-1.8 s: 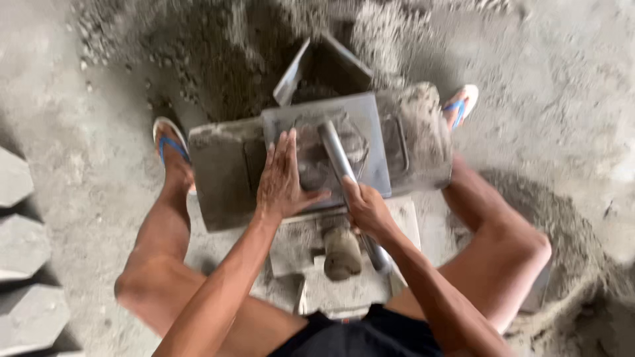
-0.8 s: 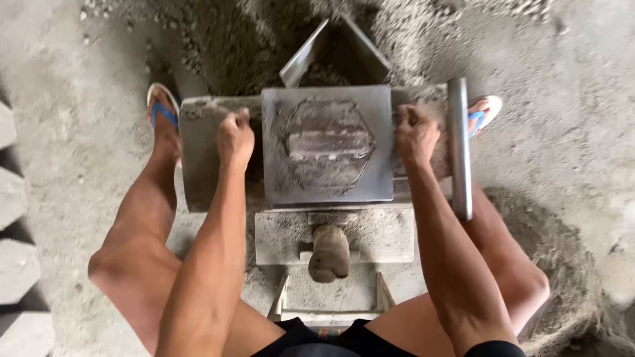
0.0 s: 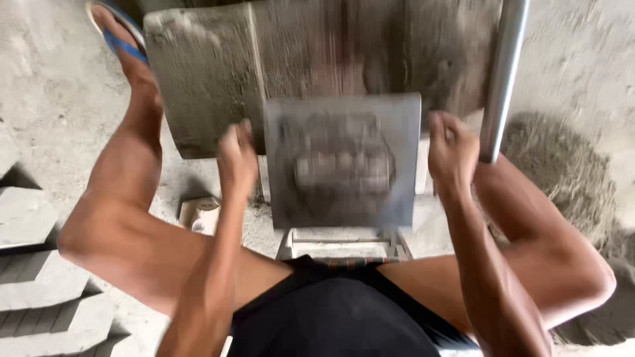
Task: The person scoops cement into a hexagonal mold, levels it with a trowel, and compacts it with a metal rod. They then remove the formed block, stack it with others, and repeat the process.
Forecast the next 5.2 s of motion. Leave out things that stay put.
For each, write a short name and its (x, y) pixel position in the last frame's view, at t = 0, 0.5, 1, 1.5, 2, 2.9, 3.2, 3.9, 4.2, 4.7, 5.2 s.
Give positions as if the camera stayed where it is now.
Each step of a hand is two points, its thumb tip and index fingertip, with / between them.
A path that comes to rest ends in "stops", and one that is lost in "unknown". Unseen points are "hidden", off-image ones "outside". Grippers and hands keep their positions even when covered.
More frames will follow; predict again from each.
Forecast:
square metal mold with hexagonal cavity: (342, 164) (349, 183) (349, 175) (349, 175) (349, 175) (349, 175) (349, 175) (349, 175) hidden hidden hidden
dark hexagonal press plate with handle: (341, 171) (350, 224) (350, 224) (359, 245) (312, 224) (201, 102) outside outside hidden hidden hidden
hexagonal cement block: hidden (348, 179) (348, 179) (348, 179) (348, 179) (348, 179) (348, 179) (352, 175) (27, 349) hidden hidden
left hand: (244, 121)/(255, 142) (276, 168)/(286, 180) (280, 168)/(282, 180) (374, 268)/(368, 239) (335, 233)/(319, 205) (211, 99)/(170, 87) (136, 183)/(204, 176) (199, 161)/(258, 157) unknown
right hand: (432, 112)/(428, 112) (424, 163)/(413, 163) (438, 180)/(431, 166) (415, 270)/(407, 243) (362, 227)/(348, 206) (346, 94)/(321, 87) (340, 54)/(314, 63) (414, 130)/(390, 129) unknown

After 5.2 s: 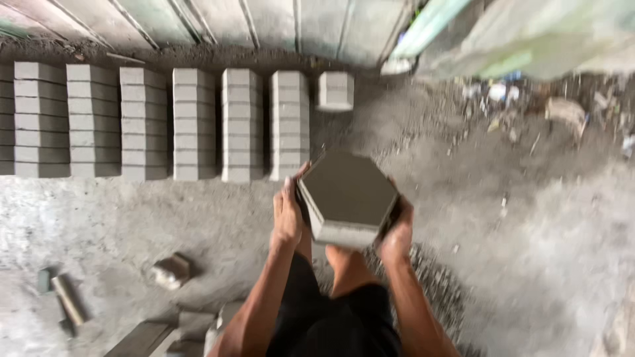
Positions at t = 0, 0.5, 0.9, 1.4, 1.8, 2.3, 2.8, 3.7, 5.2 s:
hexagonal cement block: (347, 196) (346, 115) (336, 114) (333, 113) (332, 112) (332, 112) (331, 109) (331, 109) hidden
flat black hexagonal base plate: hidden hidden (340, 149) (337, 147) (336, 148) (337, 151) (338, 152) (356, 159) outside
left hand: (287, 176)/(309, 163) (316, 114)/(323, 114) (312, 119)/(320, 127) (309, 130)/(307, 123) (309, 130)/(307, 124) (307, 125)/(310, 132) (319, 153)/(306, 140) (312, 152)/(323, 150) outside
right hand: (402, 196)/(388, 178) (376, 126)/(367, 124) (356, 124)/(351, 124) (352, 112)/(349, 117) (350, 112)/(348, 117) (350, 117)/(347, 120) (344, 119)/(343, 120) (382, 123)/(375, 121) outside

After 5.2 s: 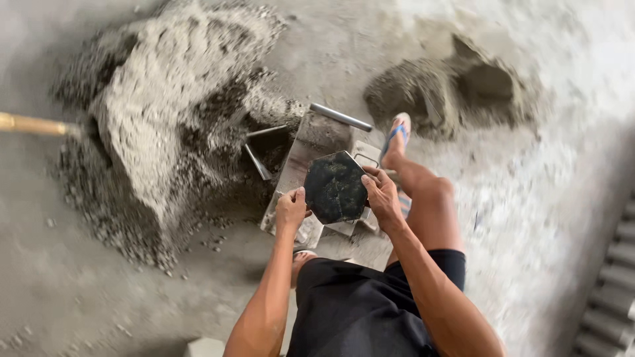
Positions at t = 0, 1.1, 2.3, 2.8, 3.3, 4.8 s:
square metal mold with hexagonal cavity: (355, 178) (355, 178) (355, 178) (355, 178) (371, 199) (313, 173)
flat black hexagonal base plate: (335, 187) (314, 167) (314, 177) stops
left hand: (301, 192)/(304, 193) (307, 170)/(295, 175) (334, 205)/(335, 204) (337, 218)/(341, 225) (349, 231)/(348, 237) (291, 210)/(288, 208)
right hand: (367, 175)/(367, 167) (320, 159)/(314, 150) (352, 167)/(357, 167) (365, 157)/(365, 153) (375, 162)/(382, 170) (320, 140)/(320, 141)

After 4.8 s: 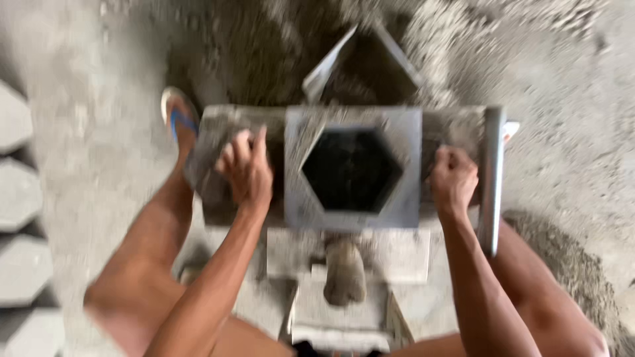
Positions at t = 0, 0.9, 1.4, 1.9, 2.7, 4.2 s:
metal scraper blade: (328, 63) outside outside (311, 46) outside (327, 95)
metal scraper blade: (396, 58) (500, 29) outside (401, 46) (430, 9) (397, 184)
left hand: (261, 143)/(263, 134) outside outside (312, 56)/(306, 69) (314, 16)/(312, 33) (307, 132)/(311, 112)
right hand: (440, 149)/(435, 153) (522, 15)/(520, 16) outside (395, 43)/(397, 62) (424, 23)/(411, 36) (429, 197)/(401, 164)

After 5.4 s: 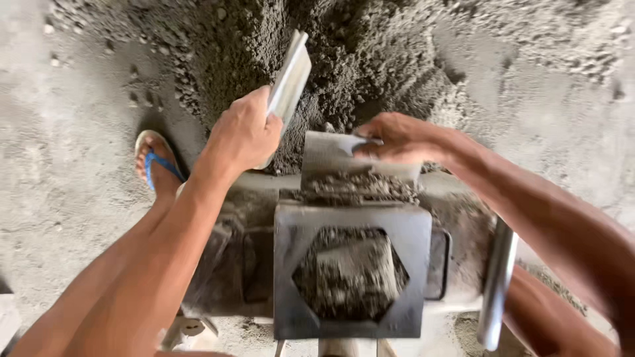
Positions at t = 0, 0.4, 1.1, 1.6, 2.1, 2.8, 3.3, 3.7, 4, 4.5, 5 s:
metal scraper blade: (285, 94) (253, 184) (323, 269) (353, 272) (326, 250) (401, 179) (378, 108) (361, 128) stops
metal scraper blade: (357, 164) (340, 154) (380, 185) (371, 302) (380, 184) (456, 261) (390, 94) (415, 105) (415, 113) stops
left hand: (273, 121)/(272, 99) (250, 211)/(234, 176) (302, 317)/(303, 275) (313, 302)/(336, 260) (299, 299)/(302, 260) (353, 206)/(365, 181) (350, 130)/(348, 116) (281, 130)/(287, 123) (156, 201)/(149, 184) (111, 281)/(91, 266) (174, 272)/(165, 256)
right hand: (360, 152)/(366, 158) (339, 172)/(342, 171) (436, 312)/(410, 273) outside (438, 296)/(412, 267) (465, 313)/(469, 310) (420, 117)/(425, 112) (421, 175)/(399, 139) outside (265, 336)/outside (253, 284)/(254, 316)

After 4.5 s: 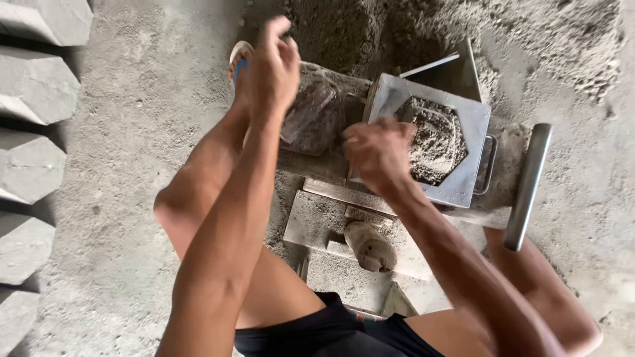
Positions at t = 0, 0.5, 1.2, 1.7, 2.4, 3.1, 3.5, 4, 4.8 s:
metal rod: (528, 186) (528, 186) (528, 186) (528, 186) (528, 186) (515, 189) (524, 184) (609, 104) (499, 146)
wooden hexagonal tamper: (219, 234) (219, 234) (219, 234) (219, 234) (171, 162) (444, 136) (436, 136) (435, 144) (425, 139)
left hand: (289, 41)/(285, 20) (319, 65)/(319, 47) (379, 92)/(385, 82) (172, 152)/(180, 155) (158, 157)/(156, 137) (509, 144)/(486, 110) (488, 158)/(486, 122) (434, 154)/(434, 104) (411, 143)/(414, 114)
right hand: (365, 144)/(352, 156) (343, 131)/(346, 145) (408, 117)/(405, 120) (158, 153)/(172, 158) (220, 54)/(218, 72) (529, 161)/(548, 164) (552, 155)/(551, 159) outside (530, 135)/(516, 148)

